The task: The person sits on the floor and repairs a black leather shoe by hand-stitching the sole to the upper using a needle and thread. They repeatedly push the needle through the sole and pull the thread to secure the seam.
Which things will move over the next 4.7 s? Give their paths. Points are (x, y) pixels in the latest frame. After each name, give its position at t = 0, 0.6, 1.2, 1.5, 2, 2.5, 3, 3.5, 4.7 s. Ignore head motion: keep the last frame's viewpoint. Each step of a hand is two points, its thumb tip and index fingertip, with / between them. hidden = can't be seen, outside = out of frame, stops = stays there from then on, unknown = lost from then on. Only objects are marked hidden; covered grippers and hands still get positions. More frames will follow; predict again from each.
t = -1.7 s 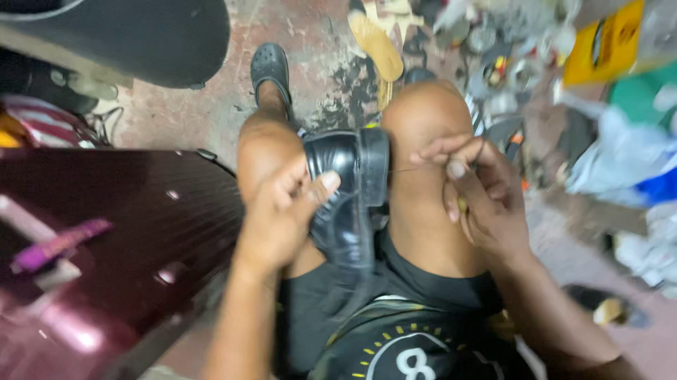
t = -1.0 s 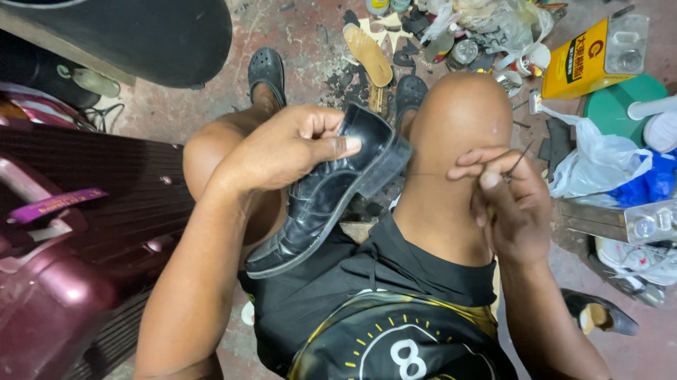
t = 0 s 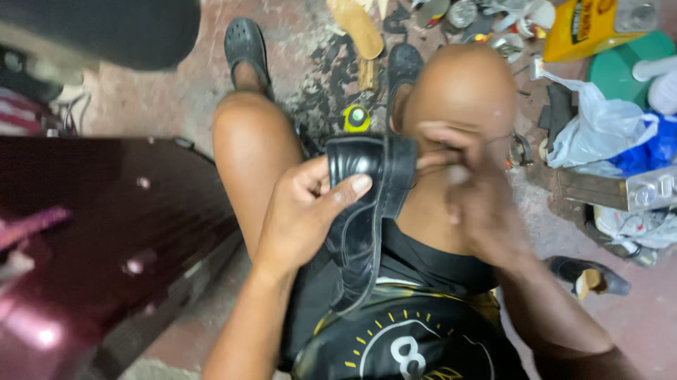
black leather shoe: (365, 211) (364, 203) (357, 190) (349, 189) (338, 190) (328, 171) (329, 182) (345, 205) (363, 198)
stitching awl with yellowish handle: (424, 189) (402, 182) (388, 178) (379, 172) (376, 179) (361, 169) (344, 169) (393, 171) (417, 175)
black thread: (489, 141) (458, 151) (428, 151) (426, 147) hidden hidden hidden hidden hidden
left hand: (364, 184)/(373, 172) (359, 189)/(362, 182) (358, 186)/(356, 175) (352, 185)/(347, 177) (349, 186)/(344, 178) (350, 131)/(345, 124) (331, 183)/(327, 179) (288, 205)/(294, 201) (306, 177)/(324, 185)
right hand: (449, 172)/(436, 139) (422, 193)/(409, 171) (423, 195)/(400, 173) (419, 205)/(393, 168) (396, 187)/(400, 178) (375, 175)/(379, 165) (356, 171)/(369, 163) (374, 178)/(389, 168) (409, 182)/(409, 174)

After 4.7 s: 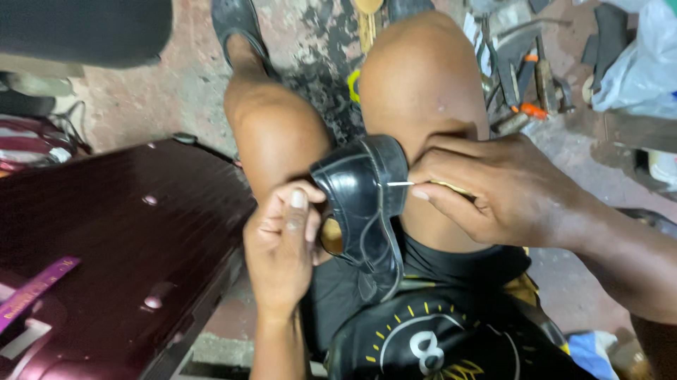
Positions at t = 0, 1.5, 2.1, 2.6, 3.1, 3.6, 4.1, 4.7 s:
black leather shoe: (367, 211) (354, 209) (357, 202) (360, 207) (357, 197) (356, 215) (356, 234) (365, 220)
stitching awl with yellowish handle: (428, 185) (383, 180) (394, 165) (448, 139) (468, 159) (425, 172) (479, 162) hidden
black thread: hidden hidden hidden (410, 170) (410, 175) (398, 190) (411, 186) (395, 148)
left hand: (298, 197)/(320, 201) (337, 199)/(339, 215) (337, 203)/(339, 218) (331, 209)/(339, 202) (332, 217)/(316, 203) (355, 187)/(357, 164) (355, 203)/(359, 161) (401, 208)/(351, 112)
right hand: (418, 195)/(418, 183) (393, 189)/(401, 175) (393, 177)/(434, 150) (425, 167)/(477, 132) (434, 185)/(486, 156) (397, 210)/(395, 160) (452, 189)/(453, 187) (425, 149)/(424, 139)

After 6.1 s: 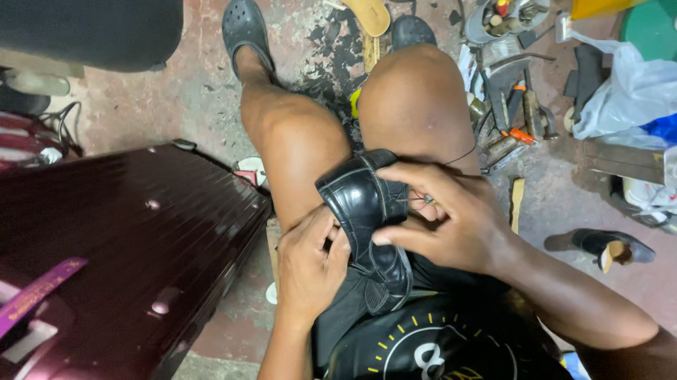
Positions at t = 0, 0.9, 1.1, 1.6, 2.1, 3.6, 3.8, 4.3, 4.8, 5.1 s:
black leather shoe: (372, 224) (362, 225) (366, 223) (365, 221) (365, 220) (373, 226) (385, 231) (393, 222) (385, 215) (384, 215)
stitching awl with yellowish handle: (425, 199) (415, 196) (428, 199) (429, 195) (429, 191) (445, 178) (494, 188) (430, 193) (417, 188) (417, 187)
black thread: (461, 157) (316, 225) (408, 192) (472, 158) (418, 201) (458, 152) (426, 152) (288, 228) stops
left hand: (340, 226)/(338, 216) (282, 224)/(276, 224) (338, 223)/(327, 208) (338, 214)/(333, 222) (330, 233)/(326, 225) (358, 227)/(349, 198) (384, 216)/(379, 200) (389, 215)/(388, 192) (387, 216)/(383, 194) (361, 221)/(377, 197)
right hand: (386, 239)/(391, 172) (369, 226)/(377, 171) (398, 239)/(406, 149) (380, 235)/(377, 162) (403, 223)/(403, 165) (416, 168)/(418, 178) (512, 162)/(472, 154) (466, 206)/(444, 186) (456, 203)/(430, 179) (469, 213)/(434, 185)

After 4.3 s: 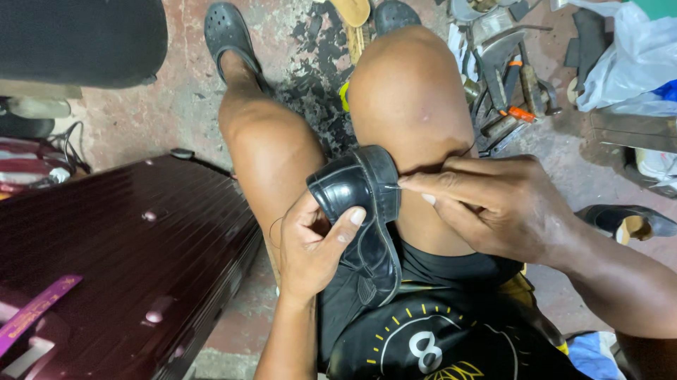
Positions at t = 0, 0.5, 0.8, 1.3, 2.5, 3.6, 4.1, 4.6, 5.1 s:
black leather shoe: (365, 220) (357, 213) (356, 212) (359, 207) (348, 202) (348, 223) (375, 217) (385, 214) (389, 213)
stitching awl with yellowish handle: (398, 187) (386, 183) (386, 182) (387, 180) (376, 180) (421, 175) (471, 172) (461, 180) (432, 194)
black thread: (273, 230) (273, 230) (273, 230) (273, 230) (269, 220) (301, 231) (263, 242) (347, 225) hidden
left hand: (360, 212)/(359, 189) (359, 213)/(354, 192) (334, 220)/(349, 195) (354, 201)/(347, 201) (339, 206)/(356, 181) (272, 249)/(282, 237) (328, 240)/(324, 220) (303, 236)/(320, 241) (368, 212)/(371, 218)
right hand: (437, 198)/(411, 179) (427, 196)/(397, 172) (441, 204)/(402, 178) (450, 222)/(414, 184) (389, 181)/(418, 173) (391, 187)/(410, 178) (435, 185)/(447, 173) (447, 184)/(452, 178) (458, 205)/(446, 190)

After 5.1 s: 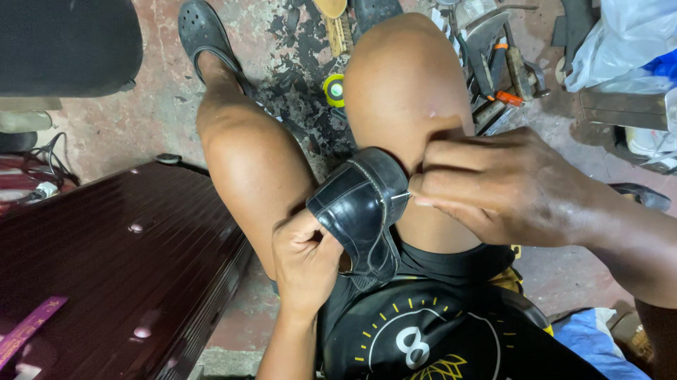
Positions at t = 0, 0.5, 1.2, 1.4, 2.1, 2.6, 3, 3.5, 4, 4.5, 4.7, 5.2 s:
black leather shoe: (363, 216) (363, 214) (352, 210) (349, 202) (345, 193) (343, 202) (341, 207) (346, 202) (346, 202) (349, 215) (338, 211) (335, 208)
stitching awl with yellowish handle: (405, 195) (404, 193) (387, 191) (382, 181) (387, 172) (414, 165) (436, 160) (465, 153) (462, 169) (459, 185) (456, 192) (443, 187)
black thread: hidden hidden hidden hidden hidden hidden (393, 168) (397, 170) (400, 168) (396, 200) (391, 213) (401, 145)
left hand: (346, 215)/(349, 221) (359, 211)/(361, 200) (353, 207)/(356, 198) (349, 203)/(351, 193) (347, 200)/(346, 193) (335, 203)/(344, 207) (326, 201)/(329, 204) (285, 230)/(269, 218) (380, 193)/(377, 188) (326, 216)/(324, 170) (371, 220)/(349, 153) (385, 220)/(316, 148)
right hand: (431, 205)/(418, 190) (434, 192)/(420, 185) (396, 199)/(414, 179) (382, 195)/(409, 165) (388, 183)/(415, 149) (384, 182)/(417, 133) (402, 164)/(441, 125) (433, 174)/(487, 147) (413, 209)/(433, 168) (425, 213)/(428, 201) (411, 218)/(410, 205) (520, 43)/(531, 31)

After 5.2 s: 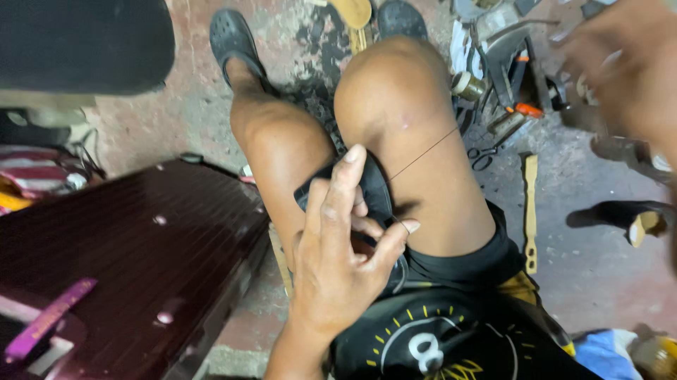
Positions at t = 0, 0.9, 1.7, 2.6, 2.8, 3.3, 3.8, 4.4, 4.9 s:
black leather shoe: (362, 211) (350, 223) (321, 222) (331, 226) (334, 225) (327, 226) (331, 226) (320, 223) (325, 242)
stitching awl with yellowish handle: (470, 195) (446, 184) (381, 201) (397, 199) (435, 202) (432, 197) (428, 192) (364, 198) hidden
black thread: (425, 153) (404, 185) (301, 241) (245, 230) (390, 184) (385, 189) (380, 193) (395, 153) (370, 148)
left hand: (410, 225)/(350, 151) (279, 234)/(270, 220) (275, 253)/(268, 285) (310, 230)/(305, 224) (318, 227)/(314, 217) (294, 220)/(289, 248) (310, 229)/(308, 219) (322, 226)/(310, 238) (314, 240)/(313, 218)
right hand: (552, 57)/(564, 46) (427, 206)/(401, 164) (335, 228)/(333, 181) (370, 243)/(363, 160) (410, 244)/(397, 146) (353, 233)/(336, 179) (388, 203)/(386, 166) (329, 192)/(346, 199) (358, 167)/(366, 184)

